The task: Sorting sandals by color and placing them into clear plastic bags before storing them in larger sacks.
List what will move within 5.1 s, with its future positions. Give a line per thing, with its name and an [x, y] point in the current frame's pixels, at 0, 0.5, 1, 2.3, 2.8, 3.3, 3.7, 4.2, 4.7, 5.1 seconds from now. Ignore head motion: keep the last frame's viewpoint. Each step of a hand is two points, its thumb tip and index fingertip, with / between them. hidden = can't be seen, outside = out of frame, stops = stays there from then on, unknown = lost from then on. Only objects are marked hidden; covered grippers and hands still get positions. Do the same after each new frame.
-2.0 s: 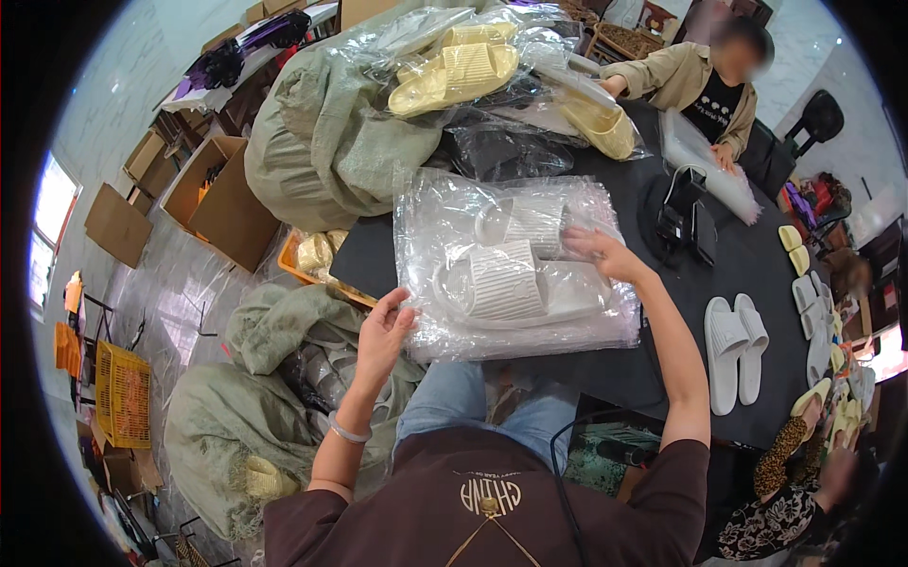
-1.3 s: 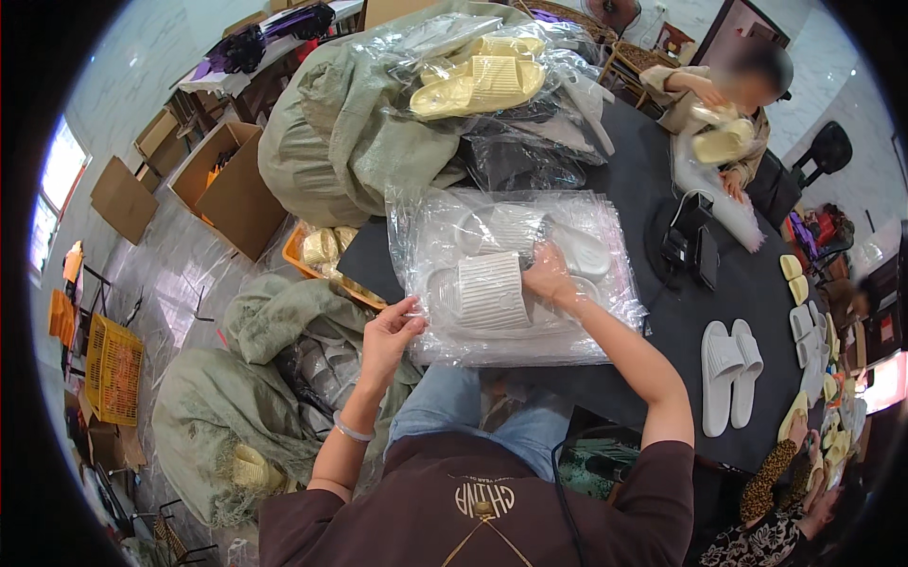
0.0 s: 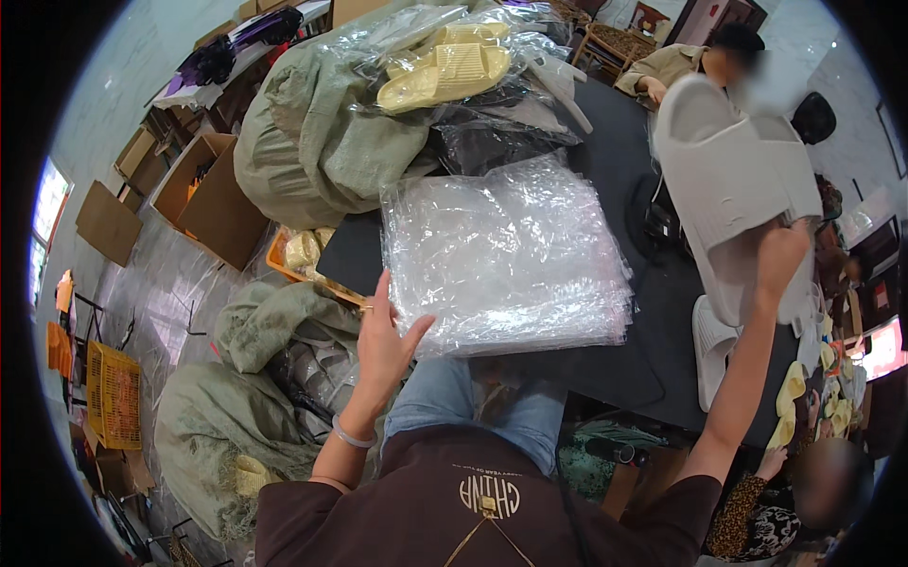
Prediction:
pair of light grey sandals: [738, 191] [489, 239] [507, 252] [529, 249] [517, 231] [478, 247] [559, 236] [561, 235] [513, 246] [525, 255]
clear plastic bag: [504, 259] [508, 271] [497, 271] [472, 275] stops
left hand: [423, 318]/[388, 277] [477, 307]/[462, 266] [404, 204]/[385, 199] [433, 239]/[407, 209] [448, 284]/[429, 253] [432, 275]/[421, 246] [431, 274]/[419, 245] [411, 326]/[377, 304] [416, 333]/[388, 303] [407, 335]/[381, 303]
right hand: [764, 205]/[772, 199] [512, 212]/[516, 204] [511, 231]/[522, 227] [531, 241]/[545, 240] [535, 214]/[543, 213] [499, 234]/[507, 229] [577, 224]/[587, 229] [572, 225]/[581, 226] [518, 244]/[526, 242] [532, 246]/[543, 244]

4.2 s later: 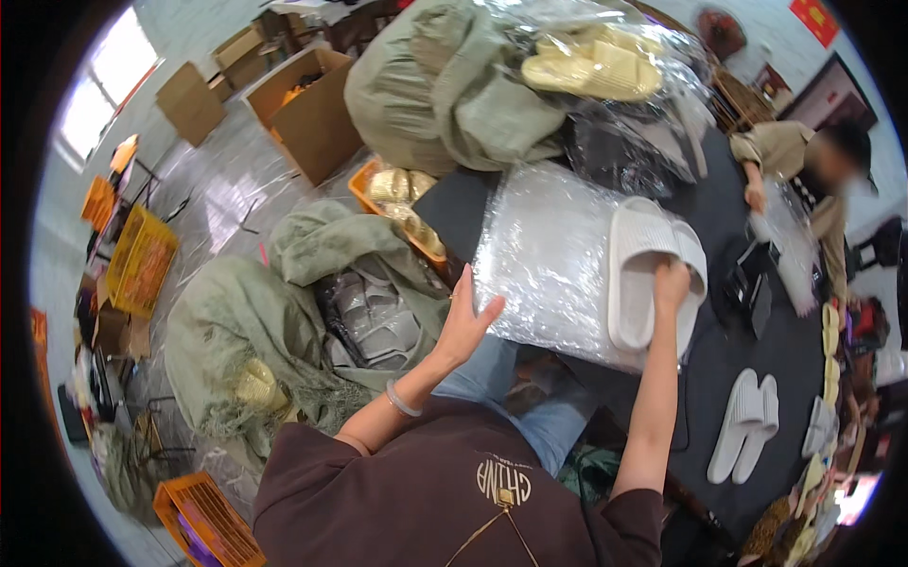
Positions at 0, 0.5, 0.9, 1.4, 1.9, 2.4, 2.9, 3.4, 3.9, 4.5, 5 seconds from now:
pair of light grey sandals: [653, 266] [613, 259] [616, 272] [645, 276] [713, 384] [730, 407] [736, 418] stops
bagged black sandals: hidden hidden hidden hidden hidden hidden hidden [334, 309] [334, 309] [300, 330] [335, 318]
left hand: [496, 297]/[468, 265] [495, 307]/[479, 267] [484, 305]/[471, 265] [562, 283]/[573, 246] unknown
right hand: [664, 261]/[671, 265] [617, 259]/[624, 260] [627, 266]/[635, 268] [658, 254]/[662, 264] [731, 368]/[729, 360] [748, 412]/[754, 417] [661, 312]/[658, 299] [591, 288]/[593, 286] [598, 293]/[599, 294] [594, 293]/[595, 292] [584, 292]/[586, 289]

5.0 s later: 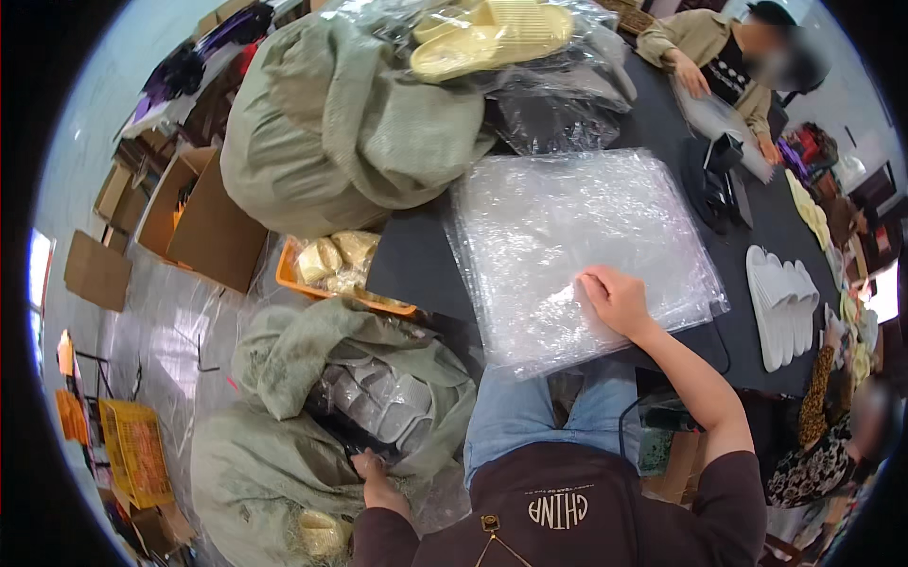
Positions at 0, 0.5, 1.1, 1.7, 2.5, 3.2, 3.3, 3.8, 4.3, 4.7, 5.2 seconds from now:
bagged black sandals: [340, 425] [339, 433] [372, 473] outside [741, 41] hidden hidden hidden hidden hidden hidden
left hand: [370, 448]/[358, 456] [374, 452]/[355, 457] [297, 458]/[266, 450] outside [551, 137]/[566, 106] [428, 443]/[430, 454] [431, 439]/[438, 452] [422, 472]/[424, 470] [376, 471]/[378, 455] [383, 454]/[388, 442] [456, 505]/[458, 509]
right hand: [588, 279]/[589, 274] [586, 277]/[585, 271] [578, 277]/[575, 274] [582, 288]/[579, 285] [580, 282]/[575, 280] [590, 266]/[587, 262] [599, 262]/[595, 261] [461, 451]/[454, 446] [425, 383]/[443, 381] [434, 383]/[426, 383] [433, 387]/[428, 395]

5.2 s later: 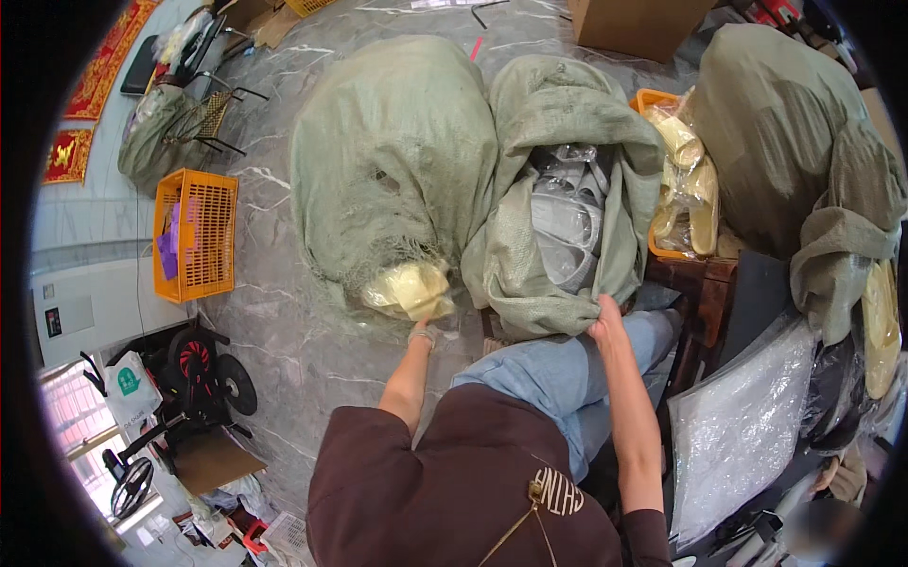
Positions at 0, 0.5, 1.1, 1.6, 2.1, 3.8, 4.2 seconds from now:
bagged yellow sandals: [409, 289] [410, 253] [426, 254] [423, 254] [353, 82] stops
left hand: [427, 315]/[422, 316] [391, 240]/[387, 244] [412, 220]/[382, 210] [420, 250]/[399, 242] [451, 312]/[451, 303] [437, 182]/[449, 183] [568, 268]/[572, 260]
right hand: [587, 289]/[578, 286] [593, 297]/[580, 294] [593, 298]/[581, 293] [595, 300]/[584, 295] [597, 298]/[587, 294] [599, 296]/[594, 289] [516, 304]/[529, 272]

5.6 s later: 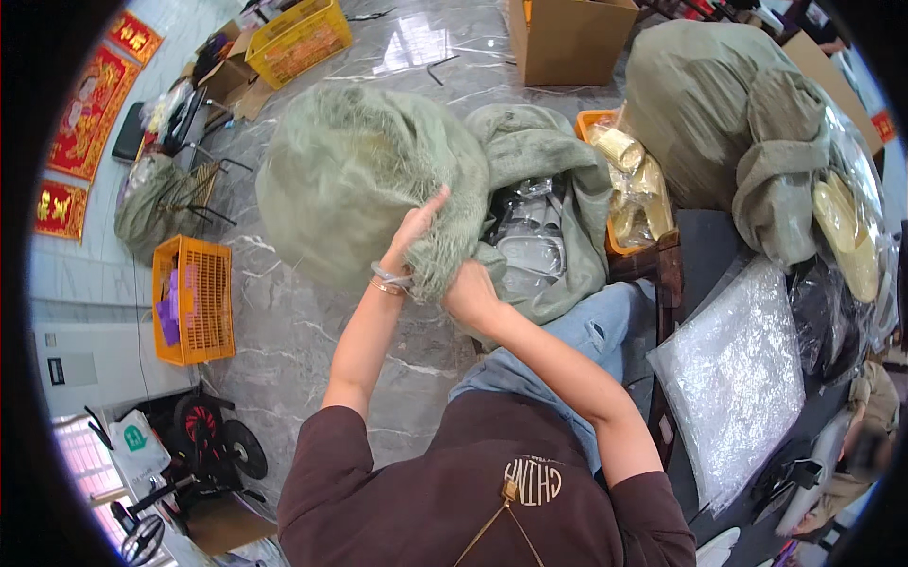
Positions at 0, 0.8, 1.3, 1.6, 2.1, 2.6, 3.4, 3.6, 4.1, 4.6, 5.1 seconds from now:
green sack of grey sandals: [539, 213] [523, 205] [541, 191] [539, 185] [532, 171] [531, 185] [548, 104] [561, 33] hidden hidden hidden
frayed green sack of yellow sandals: [372, 184] [332, 171] [361, 180] [353, 184] [340, 193] [351, 197] hidden hidden hidden hidden hidden
left hand: [446, 192]/[458, 202] [342, 136]/[335, 141] [375, 156]/[373, 147] [389, 158]/[383, 152] [383, 156]/[380, 159] [383, 165]/[385, 170] unknown
right hand: [448, 289]/[443, 277] [572, 212]/[571, 211] [614, 119]/[615, 123] [608, 131]/[618, 128] [566, 132]/[582, 102] [562, 138]/[572, 124] [526, 106]/[529, 130] [520, 4]/[559, 46] unknown

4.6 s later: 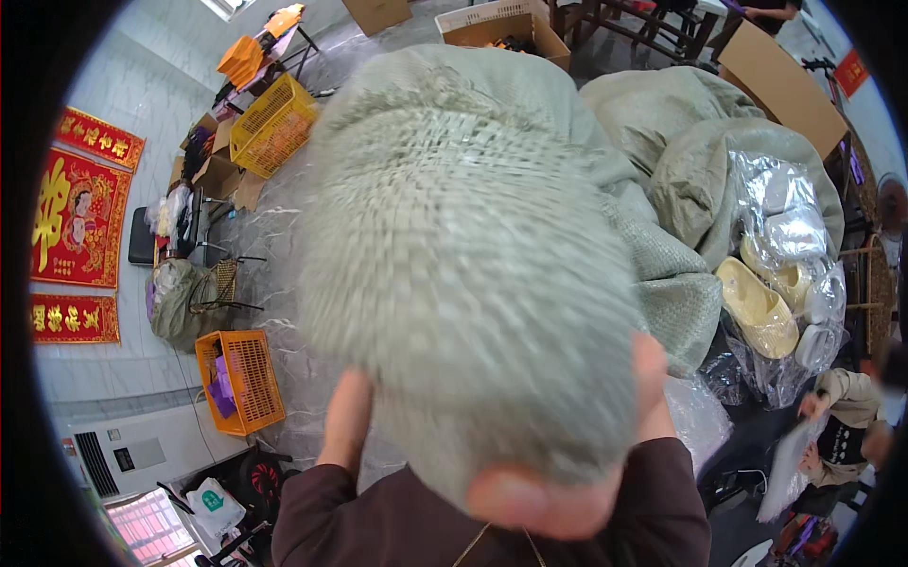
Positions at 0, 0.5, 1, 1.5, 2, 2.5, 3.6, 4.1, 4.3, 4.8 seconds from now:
green sack of grey sandals: [475, 248] [442, 442] [574, 450] [324, 349] [358, 329] [489, 272] [494, 262] [493, 238] [497, 207] [490, 237]
right hand: [419, 473]/[448, 458] outside [503, 396]/[479, 374] [284, 262]/[313, 282] [448, 290]/[462, 243] [596, 242]/[610, 202] [628, 252]/[662, 212] [663, 119]/[661, 120] [653, 79]/[653, 79] [625, 150]/[626, 139]

